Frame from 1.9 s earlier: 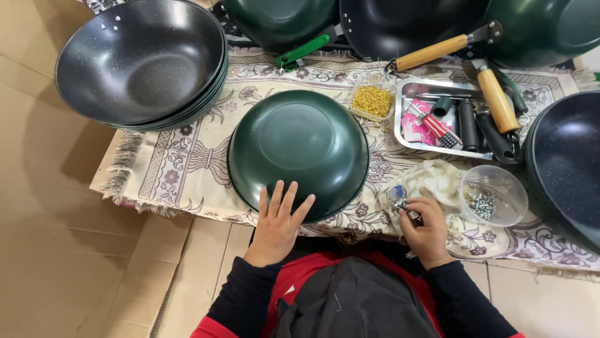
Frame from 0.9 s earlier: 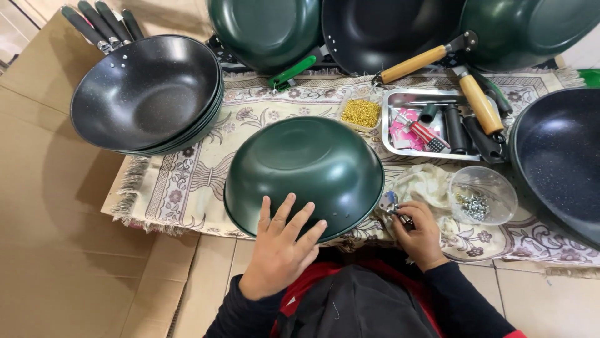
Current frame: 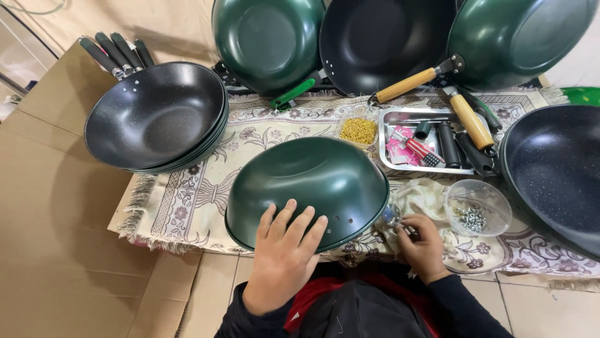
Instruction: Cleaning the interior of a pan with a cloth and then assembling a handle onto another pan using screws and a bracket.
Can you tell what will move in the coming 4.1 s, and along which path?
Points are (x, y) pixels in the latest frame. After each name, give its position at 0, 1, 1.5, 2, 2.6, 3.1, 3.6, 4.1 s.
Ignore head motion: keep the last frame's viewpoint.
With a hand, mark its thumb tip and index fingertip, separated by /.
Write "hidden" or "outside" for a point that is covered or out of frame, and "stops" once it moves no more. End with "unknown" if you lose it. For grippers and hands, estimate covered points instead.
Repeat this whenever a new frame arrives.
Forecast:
metal handle bracket: (394, 219) (358, 236) (353, 237) (352, 240) (346, 244) (342, 244) (342, 248) (344, 254)
left hand: (314, 247)/(324, 220) (315, 245)/(327, 225) (324, 234)/(337, 226) (323, 247)/(335, 229) (307, 244)/(329, 228) (306, 245)/(326, 228) (322, 239)/(330, 232) (325, 246)/(334, 242)
right hand: (398, 228)/(403, 223) (362, 253)/(368, 247) (354, 254)/(359, 248) (350, 260)/(363, 246) (353, 258)/(353, 243) (351, 246)/(346, 238) (349, 249)/(344, 240) (352, 266)/(345, 248)

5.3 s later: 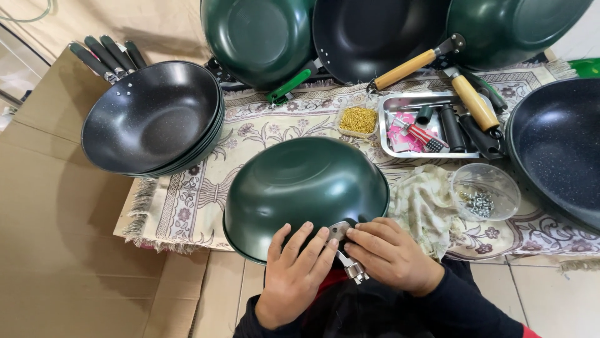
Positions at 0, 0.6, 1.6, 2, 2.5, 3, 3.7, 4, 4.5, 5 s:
green wok without handle: (306, 199) (309, 197) (317, 196) (316, 192) (313, 191) (312, 192) (305, 195) (305, 196) (306, 195) (306, 189)
metal handle bracket: (345, 252) (346, 252) (355, 245) (353, 241) (351, 240) (350, 240) (346, 243) (345, 246) (346, 245) (345, 238)
small silver screw: hidden hidden hidden hidden hidden hidden (468, 197) (444, 213) (395, 229) hidden
left hand: (326, 247)/(334, 242) (329, 245)/(336, 243) (337, 245)/(344, 236) (331, 240)/(342, 232) (329, 237)/(340, 231) (330, 239)/(338, 232) (327, 238)/(334, 235) (326, 240)/(333, 236) (325, 240)/(332, 236) (325, 234)/(331, 229)
right hand: (355, 253)/(347, 246) (354, 252)/(346, 247) (372, 251)/(365, 239) (463, 201)/(464, 194) (471, 195)/(463, 194) (467, 194)/(467, 197) (467, 200)/(471, 197) (445, 215)/(447, 209) (398, 234)/(397, 226) (338, 226)/(333, 213)

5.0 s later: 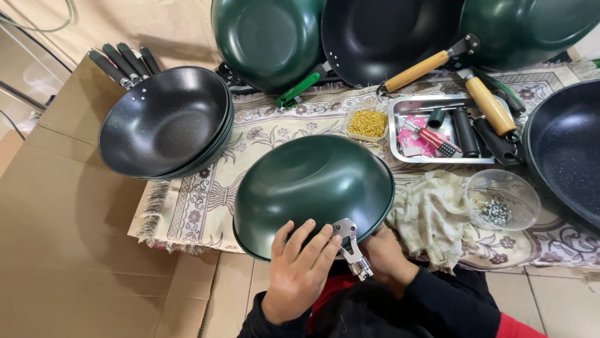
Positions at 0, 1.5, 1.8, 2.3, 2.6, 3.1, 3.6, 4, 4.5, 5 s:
green wok without handle: (313, 197) (312, 196) (312, 198) (312, 202) (315, 205) (317, 206) (317, 209) (314, 208) (308, 211) (309, 211)
metal handle bracket: (352, 247) (348, 248) (348, 250) (348, 258) (351, 257) (354, 257) (355, 259) (353, 260) (349, 267) (356, 272)
left hand: (332, 242)/(338, 238) (326, 243)/(335, 238) (326, 244)/(334, 239) (327, 254)/(336, 248) (342, 312)/(339, 305) (341, 260)/(339, 232) (342, 258)/(321, 228) (340, 257)/(339, 234) (336, 262)/(325, 250) (340, 267)/(329, 247)
right hand: (346, 232)/(341, 219) (339, 239)/(328, 216) (349, 249)/(333, 222) (350, 237)/(342, 248) (354, 235)/(343, 237) (354, 236)/(343, 233) (359, 238)/(345, 233) (359, 242)/(345, 240) (392, 238)/(388, 233) (409, 216)/(406, 212)

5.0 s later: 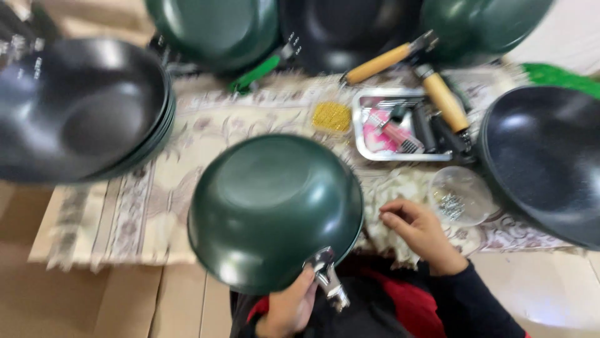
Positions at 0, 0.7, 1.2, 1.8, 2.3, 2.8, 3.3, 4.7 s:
clear plastic tub of screws: (460, 196) (460, 196) (460, 196) (456, 192) (406, 198) stops
stained cream cloth: (396, 197) (396, 197) (396, 197) (396, 197) (375, 231) (366, 217) stops
left hand: (311, 273)/(298, 251) (314, 271)/(315, 248) (311, 271)/(306, 249) (305, 271)/(290, 249) (305, 273)/(287, 250) (306, 274)/(286, 248) (305, 274)/(292, 252) (313, 271)/(306, 248)
right hand: (384, 218)/(381, 212) (349, 247)/(347, 241) (419, 209)/(419, 210) (433, 219)/(440, 203) (391, 228)/(389, 214) (435, 196)/(429, 188) (419, 203)/(408, 204) (388, 209)/(383, 207)

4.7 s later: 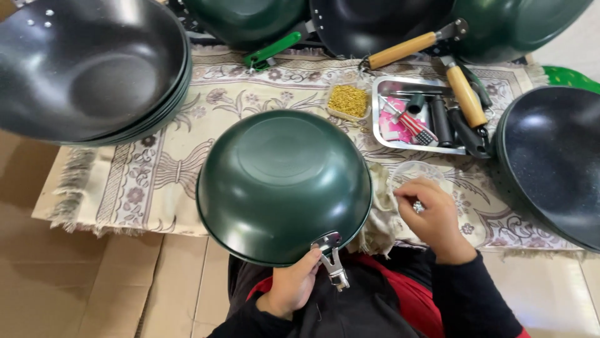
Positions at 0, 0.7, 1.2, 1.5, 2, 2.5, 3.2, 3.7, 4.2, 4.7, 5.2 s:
small silver nut: (395, 191) (332, 231) (329, 235) (329, 236) (331, 237) (333, 239) (332, 236) (332, 238) (332, 240) hidden hidden
left hand: (318, 252)/(313, 230) (324, 241)/(322, 220) (324, 242)/(321, 221) (326, 243)/(323, 223) (328, 243)/(326, 225) (327, 244)/(322, 224) stops
right hand: (400, 196)/(395, 194) (340, 231)/(336, 231) (335, 239)/(331, 238) (334, 242)/(332, 241) (337, 240)/(334, 235) (333, 241)/(336, 238) (332, 240)/(338, 234) (338, 242)/(334, 237) (333, 246)/(339, 238) (333, 244)/(339, 238) (339, 244)/(339, 236)

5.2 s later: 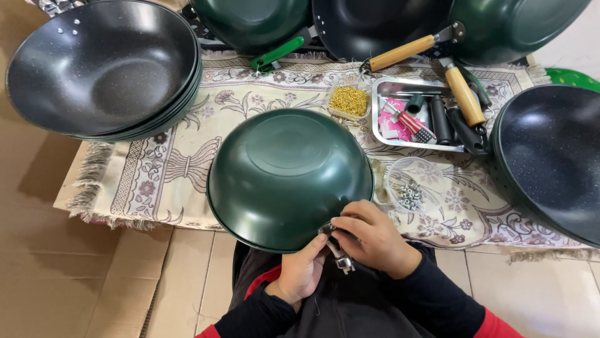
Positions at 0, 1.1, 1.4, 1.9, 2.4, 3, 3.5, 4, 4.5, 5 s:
green wok without handle: (290, 180) (294, 180) (296, 181) (299, 184) (303, 186) (305, 186) (303, 188) (301, 187) (297, 188) (295, 186)
metal handle bracket: (336, 249) (338, 242) (340, 245) (344, 246) (346, 250) (350, 246) (347, 250) (346, 248) (342, 252) (340, 251)
left hand: (323, 237)/(321, 218) (326, 237)/(323, 217) (328, 236)/(324, 216) (331, 237)/(330, 219) (334, 241)/(333, 221) (338, 238)/(340, 221) (334, 237)/(331, 216) (333, 236)/(334, 217) (330, 241)/(325, 219) (328, 242)/(322, 218)
right hand: (334, 230)/(334, 222) (359, 230)/(349, 223) (353, 227)/(345, 222) (367, 222)/(359, 220) (359, 230)/(361, 226) (365, 229)/(362, 225) (367, 231)/(361, 229) (357, 229)/(360, 227) stops

